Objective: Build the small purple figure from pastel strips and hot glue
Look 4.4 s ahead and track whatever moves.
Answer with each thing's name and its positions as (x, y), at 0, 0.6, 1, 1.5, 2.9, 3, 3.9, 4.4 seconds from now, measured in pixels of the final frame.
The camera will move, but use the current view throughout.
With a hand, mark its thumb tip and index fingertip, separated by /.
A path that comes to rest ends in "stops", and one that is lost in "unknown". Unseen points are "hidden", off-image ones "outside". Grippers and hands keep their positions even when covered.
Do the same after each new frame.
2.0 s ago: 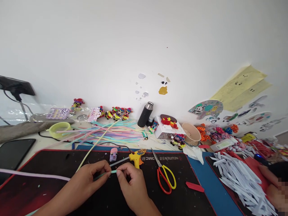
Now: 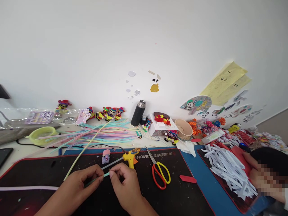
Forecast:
right hand: (110, 172)/(108, 176) (110, 173)/(107, 177) (111, 173)/(108, 176) (112, 172)/(108, 177) (111, 174)/(108, 180) (111, 174)/(108, 180) (112, 173)/(110, 174) (131, 165)/(129, 165)

